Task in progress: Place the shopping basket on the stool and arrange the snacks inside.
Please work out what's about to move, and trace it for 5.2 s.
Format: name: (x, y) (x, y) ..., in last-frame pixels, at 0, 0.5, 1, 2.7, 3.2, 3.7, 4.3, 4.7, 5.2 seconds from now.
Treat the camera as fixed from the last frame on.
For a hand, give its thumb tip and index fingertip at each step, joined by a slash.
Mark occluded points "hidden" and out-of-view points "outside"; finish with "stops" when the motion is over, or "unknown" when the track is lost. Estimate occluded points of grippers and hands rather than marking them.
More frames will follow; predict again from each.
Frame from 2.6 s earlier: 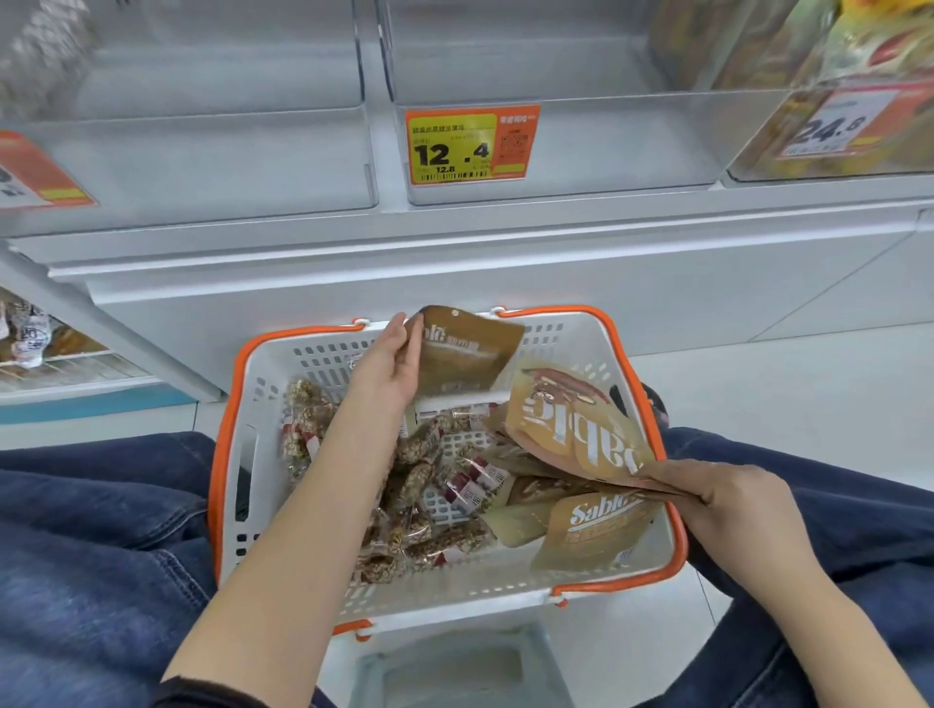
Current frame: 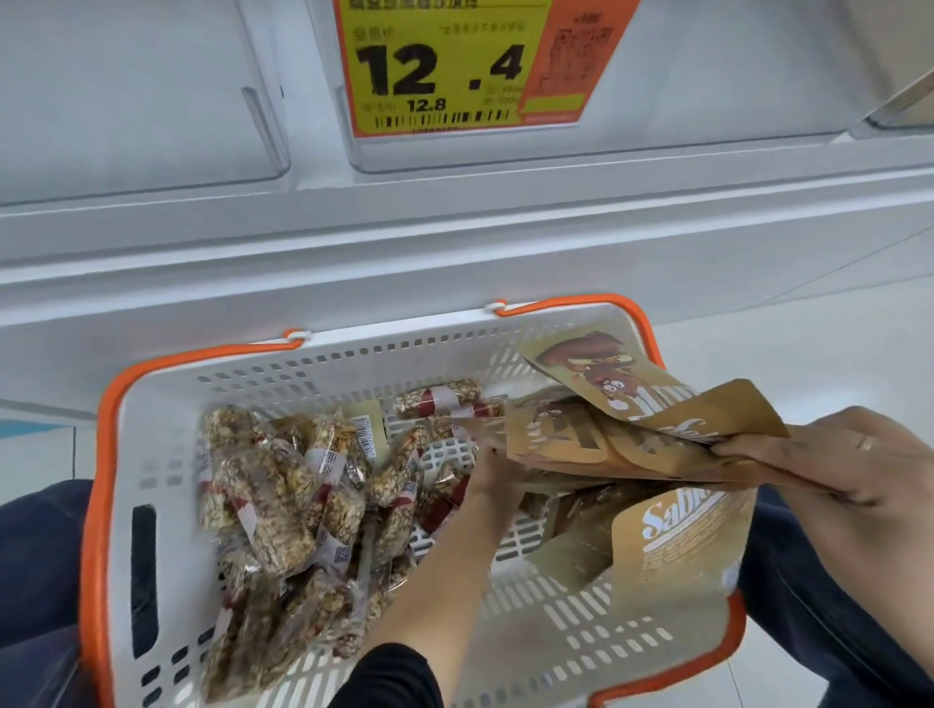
bunch of brown Sablé pouches: hidden hidden (633, 495) (635, 482) (663, 508) hidden hidden hidden (695, 487)
brown Sablé pouch: hidden hidden (495, 465) (508, 481) stops
pile of clear-wrapped grain bars: (314, 526) (314, 526) (314, 526) (349, 521) (343, 545) hidden hidden hidden (330, 584)

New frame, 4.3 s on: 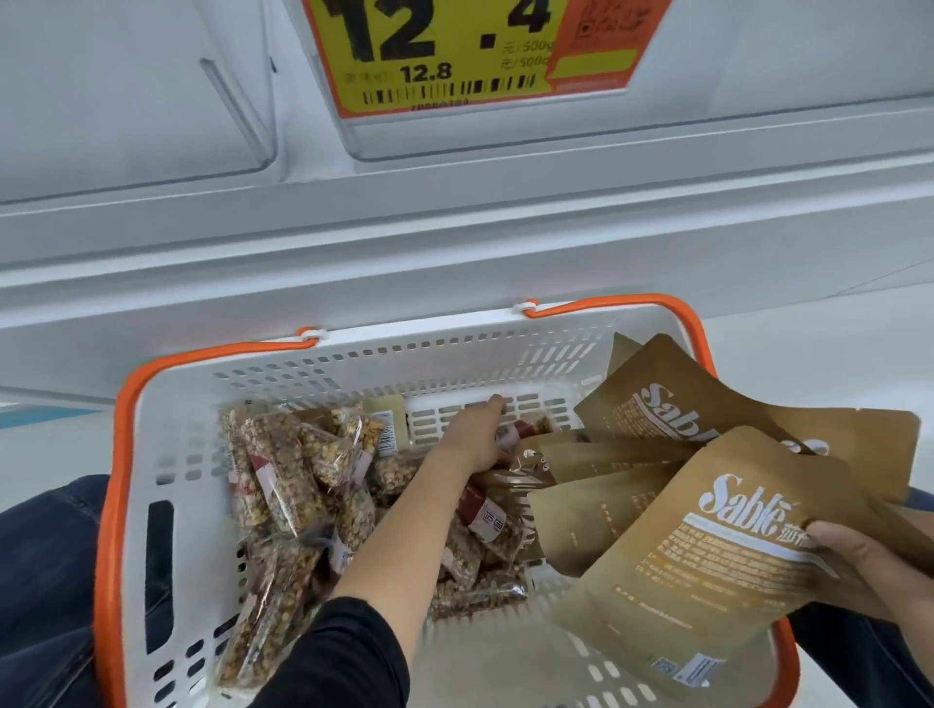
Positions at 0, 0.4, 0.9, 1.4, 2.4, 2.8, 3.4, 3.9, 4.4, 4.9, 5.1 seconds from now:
bunch of brown Sablé pouches: hidden hidden (745, 518) (736, 483) (617, 498) (577, 497) (516, 475) (549, 469) (672, 441) hidden hidden
brown Sablé pouch: (547, 467) (547, 467) (547, 467) (537, 489) hidden hidden hidden hidden hidden hidden hidden
pile of clear-wrapped grain bars: hidden hidden (338, 596) (347, 589) (347, 589) (347, 589) (347, 589) (332, 566) (338, 541) hidden hidden

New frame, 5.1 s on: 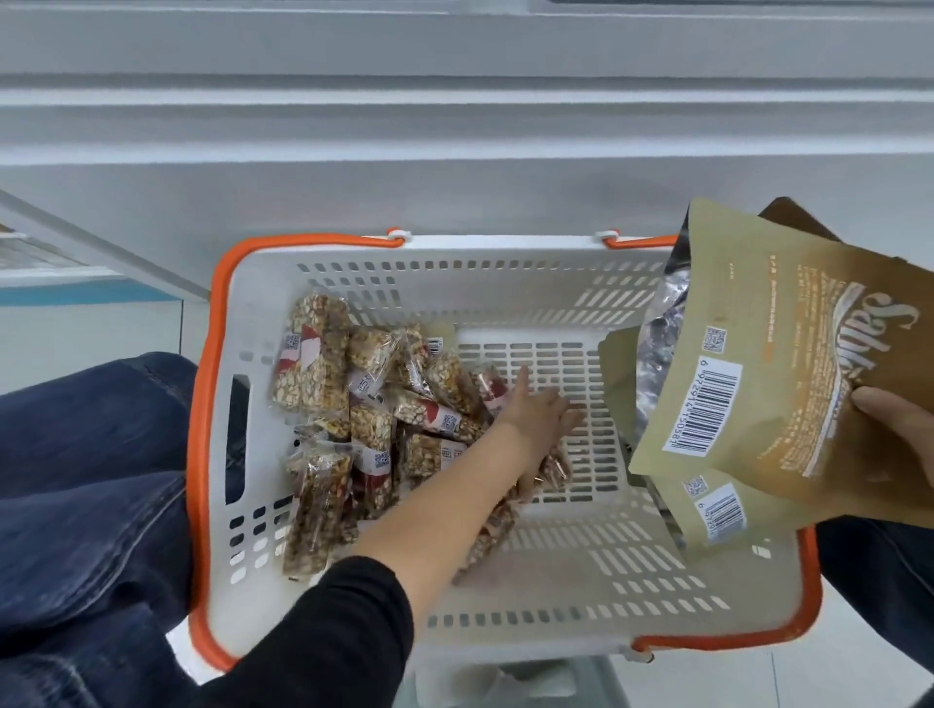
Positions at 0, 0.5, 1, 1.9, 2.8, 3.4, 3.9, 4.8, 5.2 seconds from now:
bunch of brown Sablé pouches: hidden hidden (733, 383) (643, 456) (678, 420) stops
brown and olive Sablé pouch: (436, 340) (436, 340) (436, 340) (436, 340) (436, 340) (440, 349) (444, 357) (469, 315) (636, 384)
pile of clear-wrapped grain bars: hidden hidden (392, 426) (386, 470) (389, 434) (393, 446) (401, 477) (411, 468) (416, 500)

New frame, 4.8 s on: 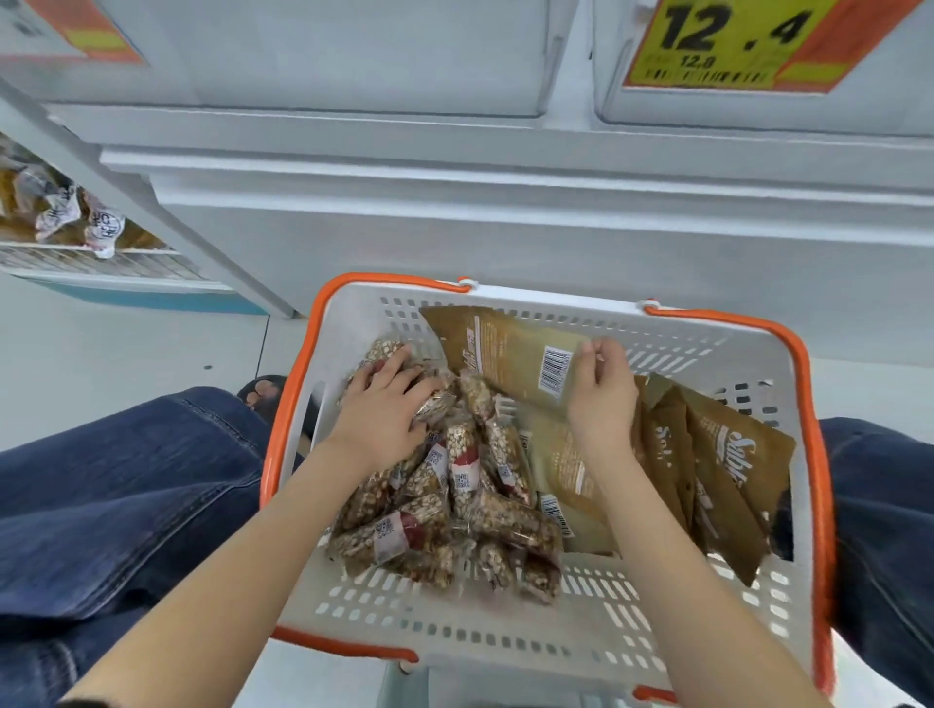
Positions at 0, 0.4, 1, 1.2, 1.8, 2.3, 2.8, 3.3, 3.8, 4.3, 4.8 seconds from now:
brown and olive Sablé pouch: (511, 353) (658, 429) (619, 527) (598, 502) (598, 502) (598, 502) (598, 502) (598, 502) (598, 502) (598, 536) (554, 522)
pile of clear-wrapped grain bars: (445, 482) (449, 506) (430, 500) (430, 500) (423, 472) (426, 480) (428, 485) (427, 504) (409, 524) (453, 570) (449, 655)
left hand: (431, 419)/(443, 377) (500, 417)/(485, 375) (578, 527)/(600, 501) (467, 452)/(483, 445) (411, 438)/(368, 402) (489, 453)/(491, 424) (403, 437)/(348, 396) (421, 449)/(382, 426) (381, 432)/(350, 401) (494, 502)/(492, 466) (595, 535)/(567, 515)
right hand: (587, 342)/(577, 361) (818, 490)/(809, 485) (782, 595)/(773, 594) (562, 493)/(542, 481) (403, 449)/(475, 421) (486, 460)/(505, 453) (409, 431)/(416, 360) (496, 508)/(461, 488) (449, 469)/(460, 420) (636, 502)/(631, 488) (583, 529)/(570, 519)

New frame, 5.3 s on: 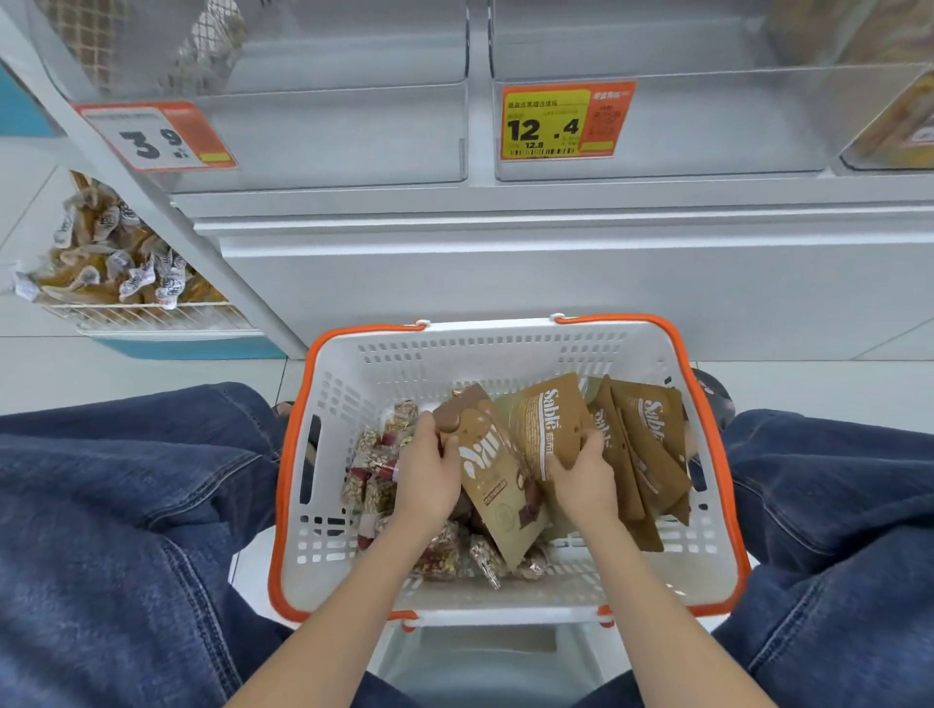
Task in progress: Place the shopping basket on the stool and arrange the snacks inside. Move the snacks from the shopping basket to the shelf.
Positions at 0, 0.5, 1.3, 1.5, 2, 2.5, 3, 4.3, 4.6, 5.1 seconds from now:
brown and olive Sablé pouch: (493, 474) (494, 440) (124, 96) (215, 24) outside outside stops
brown Sablé cookie pouch: hidden hidden hidden hidden hidden hidden hidden (535, 410) (548, 447) (536, 452)
left hand: (453, 434)/(450, 430) (471, 390)/(506, 370) outside (57, 12)/outside (179, 146)/(147, 45) (191, 153)/(148, 43) (208, 166)/(170, 61) (554, 468)/(549, 414) (536, 449)/(549, 418) (509, 435)/(523, 433)
right hand: (554, 456)/(582, 435) (512, 366)/(493, 360) outside outside outside outside (339, 4)/outside (542, 409)/(576, 432) (539, 391)/(547, 426) (542, 382)/(523, 416)

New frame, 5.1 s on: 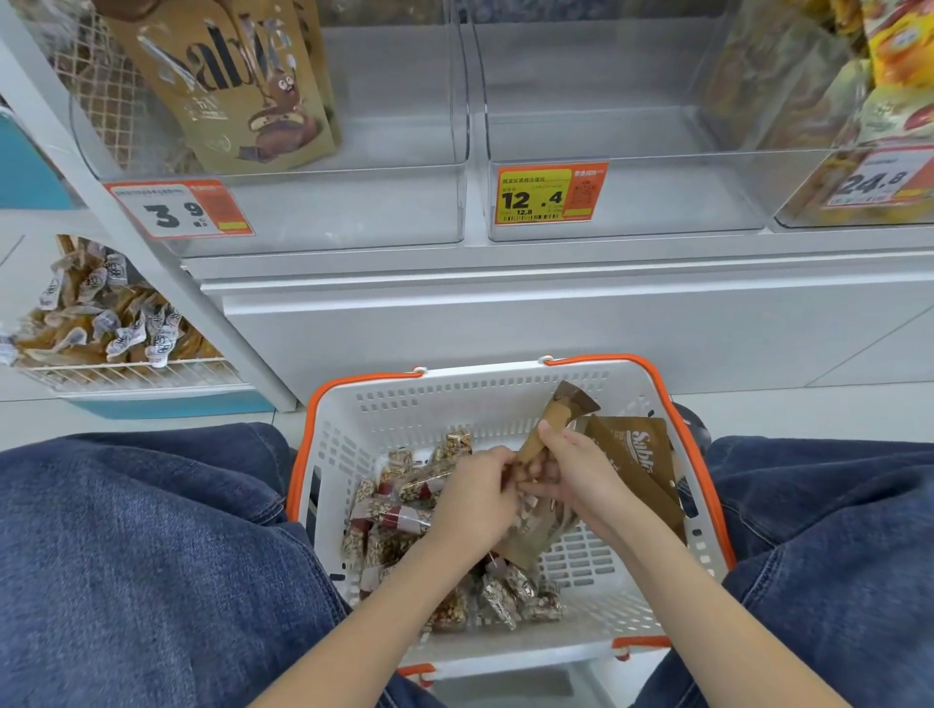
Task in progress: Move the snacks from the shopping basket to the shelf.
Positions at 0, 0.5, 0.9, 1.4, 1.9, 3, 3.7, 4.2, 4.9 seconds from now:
bunch of brown Sablé pouches: (639, 464) (639, 464) (639, 464) (639, 464) hidden hidden (605, 466) (624, 432) (653, 338)
brown Sablé cookie pouch: (537, 489) (465, 465) (396, 426) (420, 355) (379, 286) (255, 146) (228, 158) stops
brown Sablé pouch: hidden (545, 468) (538, 469) (521, 415) (521, 415) (521, 415) (521, 415) (552, 417) (584, 381)
left hand: (514, 473)/(527, 469) (444, 406)/(432, 417) (405, 378)/(395, 392) (395, 262)/(383, 280) (251, 161)/(245, 151) (107, 126)/(58, 61) (475, 496)/(482, 480) (537, 421)/(533, 410) (559, 351)/(573, 364)
right hand: (540, 420)/(526, 454) (552, 452)/(540, 412) (512, 439)/(515, 440) (442, 232)/(438, 252) (411, 153)/(418, 138) (265, 100)/(284, 70) (611, 455)/(619, 423) (612, 455)/(619, 483) (587, 367)/(594, 374)

